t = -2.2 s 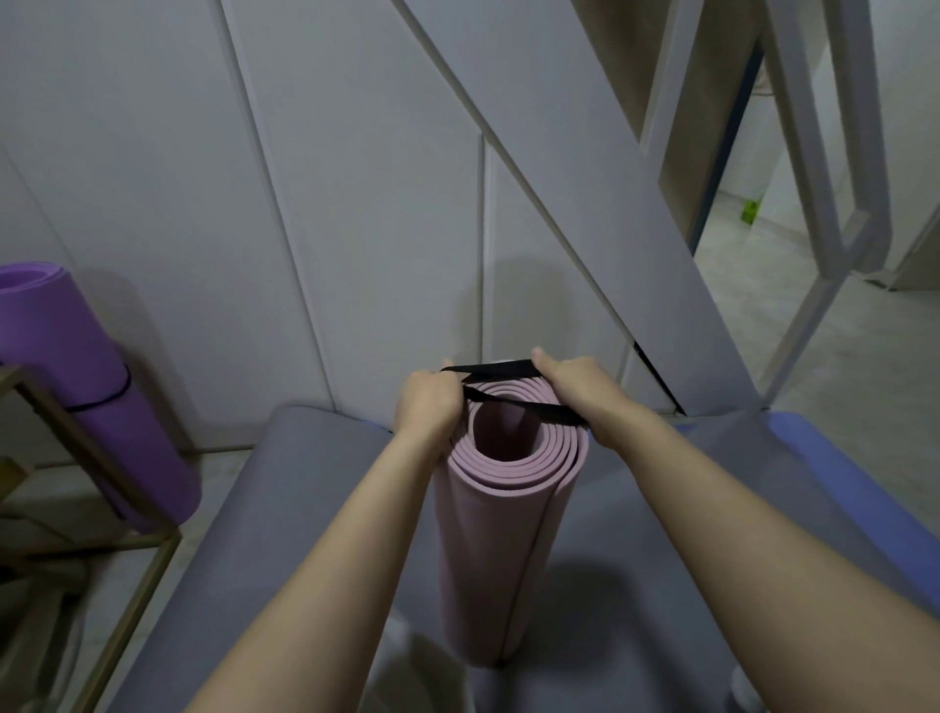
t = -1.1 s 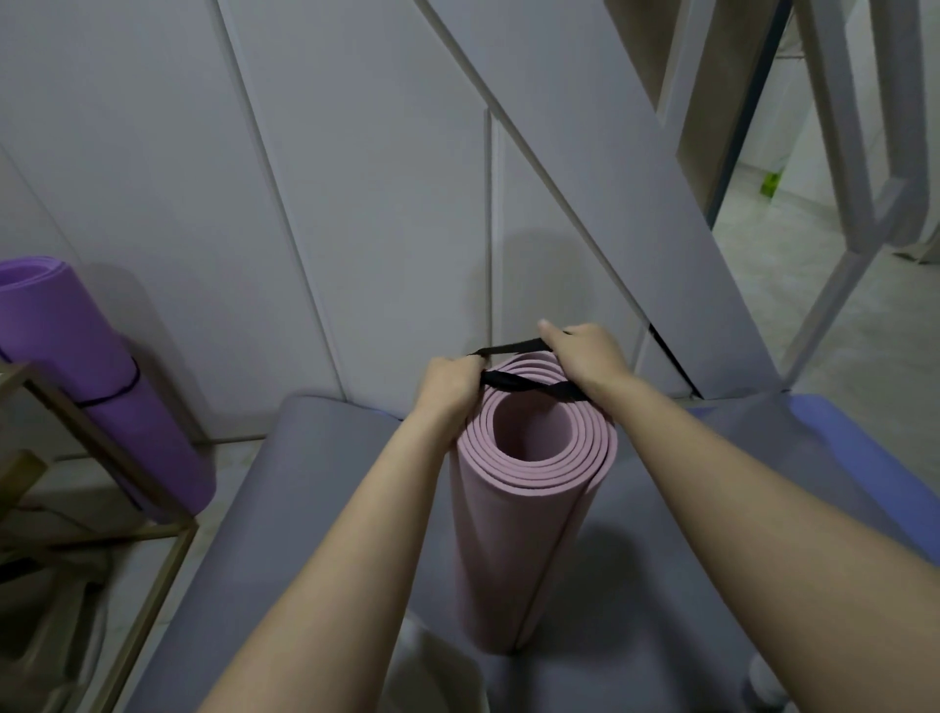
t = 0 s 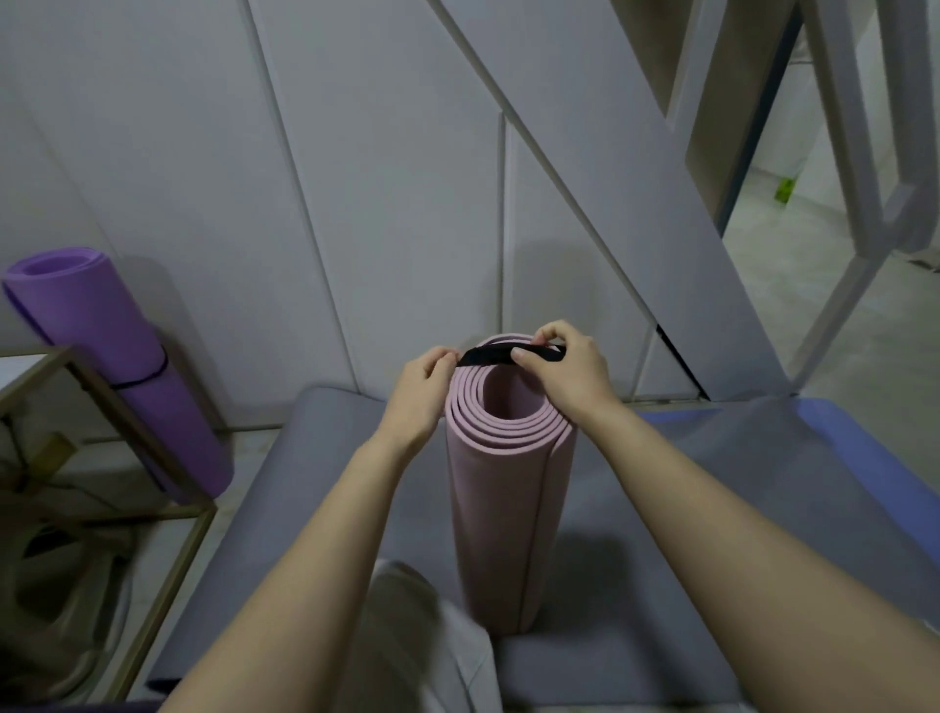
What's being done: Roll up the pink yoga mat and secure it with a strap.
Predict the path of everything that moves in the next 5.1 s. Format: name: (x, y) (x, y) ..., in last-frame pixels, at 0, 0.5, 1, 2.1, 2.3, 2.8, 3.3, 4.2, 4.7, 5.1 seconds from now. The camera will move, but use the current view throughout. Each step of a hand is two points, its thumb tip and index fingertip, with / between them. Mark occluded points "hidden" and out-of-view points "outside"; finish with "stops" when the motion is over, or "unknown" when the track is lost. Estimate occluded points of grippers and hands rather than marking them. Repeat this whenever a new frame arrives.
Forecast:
rolled pink yoga mat: (507, 485) (478, 489) (498, 487) (502, 476) stops
black elastic strap: (499, 354) (455, 364) (480, 364) (491, 368) (489, 368) (501, 370) (513, 378) (507, 391) (512, 395) (500, 386)
left hand: (450, 352)/(467, 378) (428, 372)/(410, 400) (457, 471)/(460, 403) (479, 413)/(455, 378) (507, 418)/(457, 373) (492, 418)/(448, 381) (485, 428)/(450, 388) (486, 410)/(473, 395) (488, 416)/(481, 413) (467, 411)/(472, 396)
right hand: (509, 351)/(529, 348) (471, 352)/(491, 345) (493, 347)/(514, 342) (524, 333)/(531, 358) (521, 340)/(520, 365) (545, 420)/(530, 376) (552, 415)/(566, 385) (541, 399)/(545, 407) (550, 384)/(548, 399) (520, 393)/(529, 387)

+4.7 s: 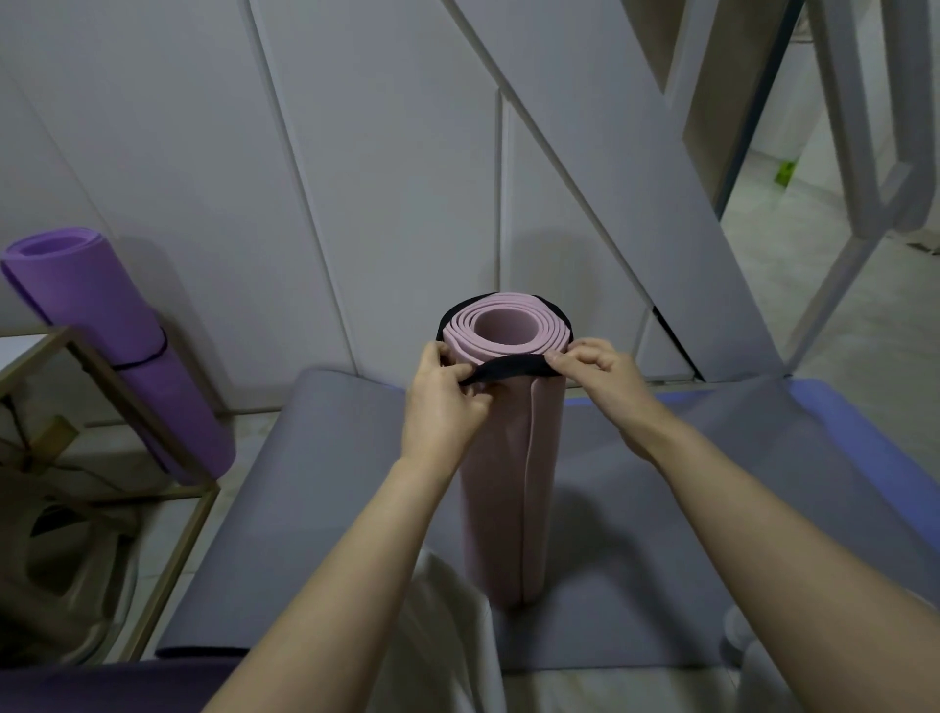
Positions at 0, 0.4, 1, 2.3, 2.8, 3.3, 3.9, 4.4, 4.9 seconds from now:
rolled pink yoga mat: (510, 444) (504, 444) (513, 443) (512, 459) (513, 455) (525, 464) (526, 472) (525, 475) (518, 476)
black elastic strap: (510, 366) (498, 357) (516, 388) (515, 412) (519, 422) (537, 441) (537, 447) (536, 449) (524, 452)
left hand: (486, 386)/(479, 384) (466, 382)/(470, 367) (494, 398)/(489, 392) (457, 343)/(460, 351) (459, 324)/(456, 337) (473, 333)/(475, 346) (481, 338)/(482, 364) (464, 335)/(475, 363) (447, 346)/(466, 365)
right hand: (546, 354)/(544, 370) (517, 363)/(526, 358) (547, 394)/(549, 389) (586, 333)/(587, 353) (593, 327)/(578, 326) (613, 336)/(613, 334) (614, 341)/(604, 336) (621, 362)/(608, 348) (610, 377)/(602, 400)

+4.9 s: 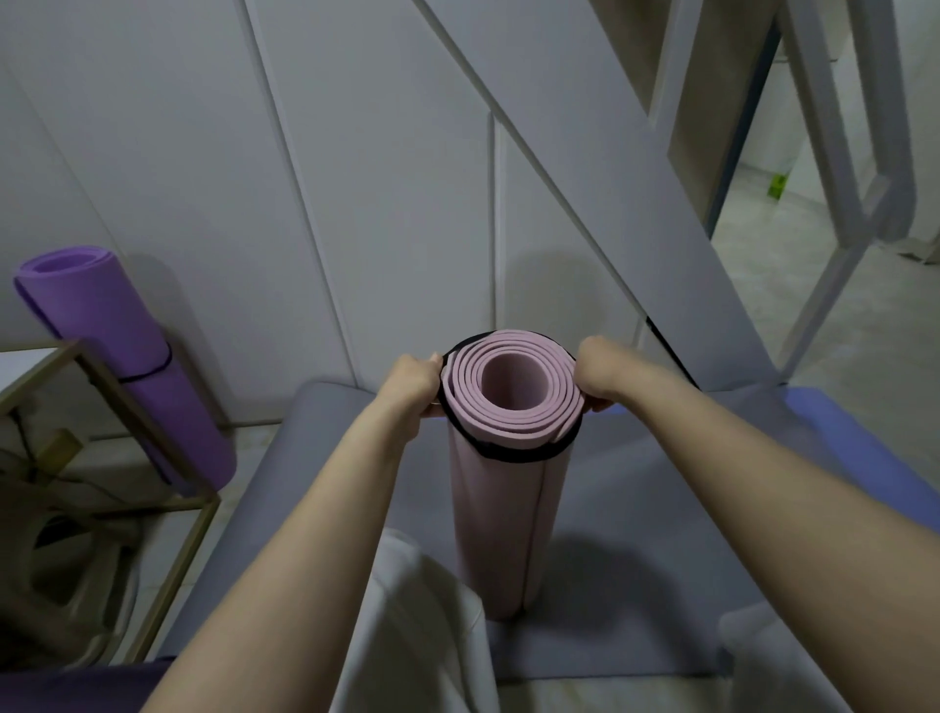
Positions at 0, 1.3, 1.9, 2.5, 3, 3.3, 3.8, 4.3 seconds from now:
rolled pink yoga mat: (507, 478) (501, 478) (501, 475) (496, 473) (492, 479) (498, 476) (495, 458) (494, 457)
black elastic strap: (513, 454) (504, 455) (505, 452) (497, 449) (492, 459) (500, 456) (497, 430) (493, 425)
left hand: (438, 354)/(457, 372) (450, 352)/(460, 371) (441, 349)/(439, 372) (433, 361)/(445, 377) (420, 404)/(432, 406) (444, 400)/(455, 397) (420, 379)/(407, 381) (420, 378)/(417, 378)
right hand: (594, 382)/(586, 403) (569, 384)/(562, 385) (564, 364)/(582, 374) (546, 356)/(542, 376) (540, 373)/(541, 391) (551, 374)/(562, 388) (553, 385)/(558, 371) (546, 382)/(541, 397)

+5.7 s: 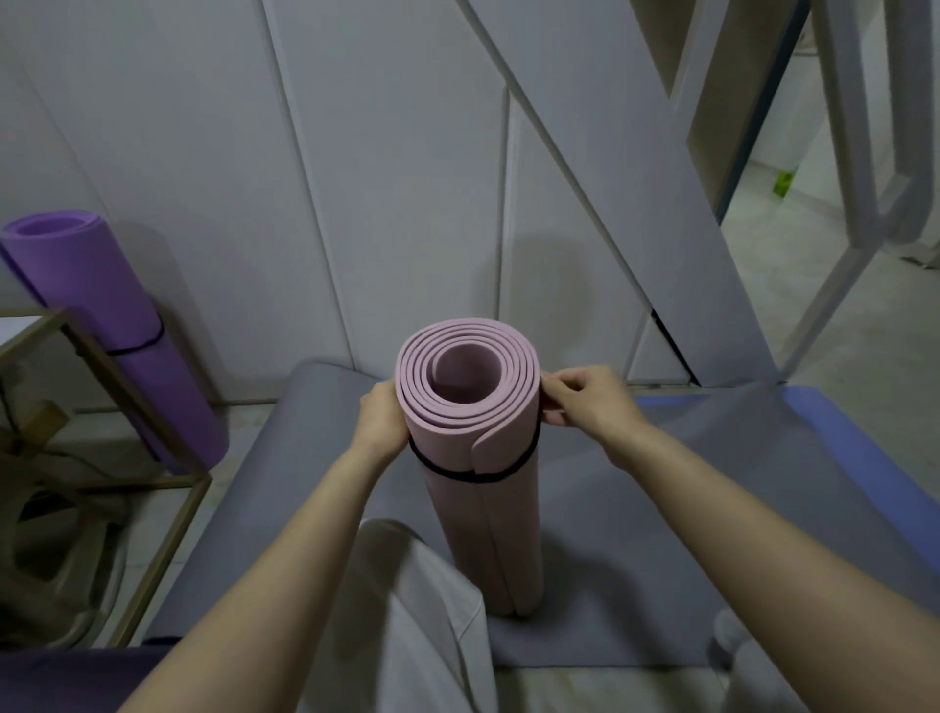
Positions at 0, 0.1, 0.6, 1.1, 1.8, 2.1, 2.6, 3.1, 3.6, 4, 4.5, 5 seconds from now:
rolled pink yoga mat: (479, 459) (476, 455) (476, 449) (508, 447) (511, 447) (509, 449) (529, 452) (521, 455) (527, 458) (523, 451) (532, 449) (570, 459)
black elastic strap: (476, 476) (473, 468) (478, 462) (511, 458) (514, 437) (511, 440) (528, 463) (522, 479) (525, 494) (522, 491) (530, 491) (564, 507)
left hand: (404, 397)/(415, 405) (399, 392)/(413, 400) (422, 380)/(435, 363) (440, 408)/(456, 410) (449, 390)/(460, 411) (447, 397)/(453, 415) (473, 441)/(473, 446) (465, 460)/(465, 433) (460, 445)/(474, 435) (461, 428)/(477, 426) (483, 390)/(491, 400) (502, 403)/(505, 415)
right hand: (539, 371)/(530, 399) (532, 366)/(524, 389) (533, 379)/(546, 398) (581, 419)/(575, 429) (559, 427)/(548, 428) (552, 435)/(547, 440) (581, 457)/(577, 458) (576, 473)/(579, 473) (599, 454)/(580, 435) (584, 427)/(580, 434) (598, 436)/(587, 442) (618, 438)/(633, 440)

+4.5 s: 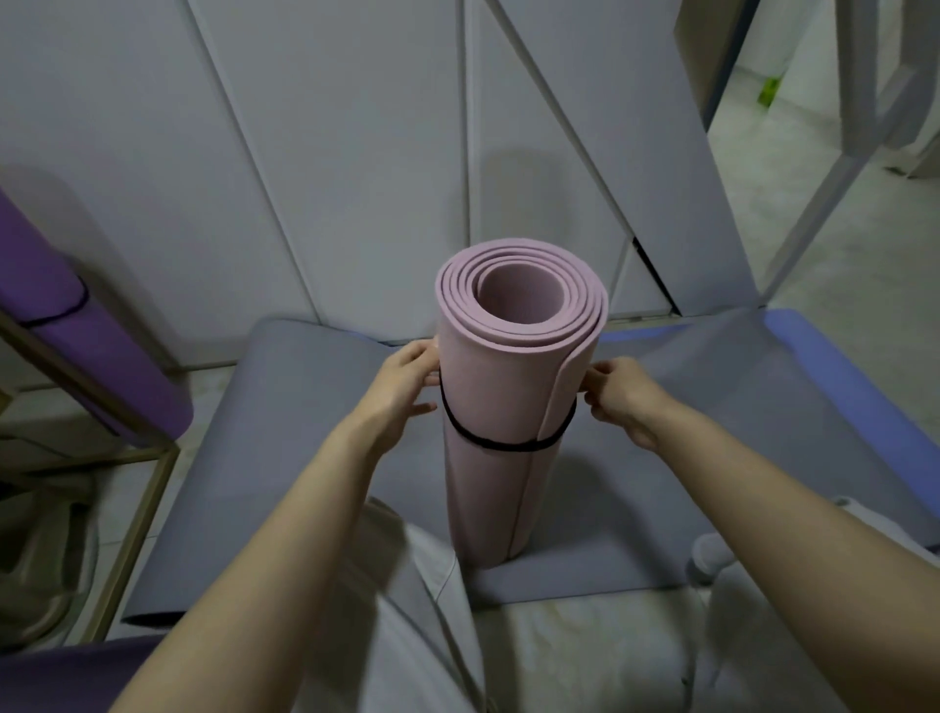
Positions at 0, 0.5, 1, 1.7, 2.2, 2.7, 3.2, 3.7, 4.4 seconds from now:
rolled pink yoga mat: (508, 400) (550, 409) (545, 419) (508, 401) (515, 391) (528, 392) (546, 389) (541, 385) (536, 387)
black elastic strap: (508, 445) (545, 460) (542, 476) (506, 453) (513, 421) (527, 430) (541, 433) (536, 430) (531, 444)
left hand: (449, 339)/(460, 349) (472, 352)/(476, 366) (493, 371)/(489, 379) (436, 385)/(443, 392) (441, 378)/(449, 394) (467, 408)/(472, 420) (484, 354)/(494, 382) (474, 375)/(493, 385) (475, 399)/(493, 419)
right hand: (581, 380)/(569, 388) (602, 381)/(619, 383) (615, 399)/(623, 392) (559, 401)/(567, 410) (543, 417)/(540, 423) (577, 392)/(568, 401) (593, 397)/(583, 407) (587, 393)/(584, 400) (580, 425)/(574, 433)

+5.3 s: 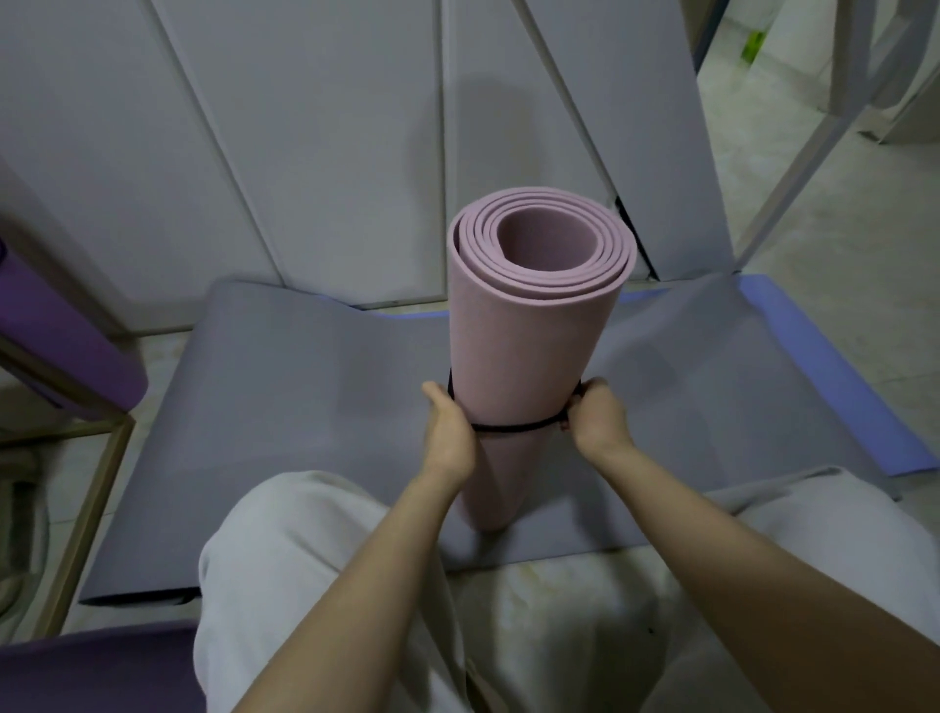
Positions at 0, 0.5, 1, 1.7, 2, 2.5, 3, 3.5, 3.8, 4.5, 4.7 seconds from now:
rolled pink yoga mat: (520, 357) (516, 355) (525, 354) (518, 352) (517, 338) (523, 347) (521, 354) (525, 395) (498, 408) outside outside
black elastic strap: (510, 428) (507, 446) (508, 450) (503, 455) (506, 435) (509, 444) (511, 449) (517, 470) (495, 486) outside outside
left hand: (430, 375)/(475, 392) (445, 421)/(450, 395) (464, 363)/(473, 378) (447, 422)/(454, 418) (459, 399)/(460, 413) (457, 433)/(470, 434) (468, 403)/(463, 368) (503, 250)/(479, 211) (453, 261)/(428, 213) outside outside
right hand: (578, 404)/(571, 401) (570, 412)/(558, 407) (585, 392)/(571, 401) (569, 416)/(565, 413) (555, 420)/(548, 428) (554, 427)/(550, 440) (569, 418)/(590, 360) (534, 333)/(516, 258) (479, 341)/(487, 287) (32, 346)/outside outside

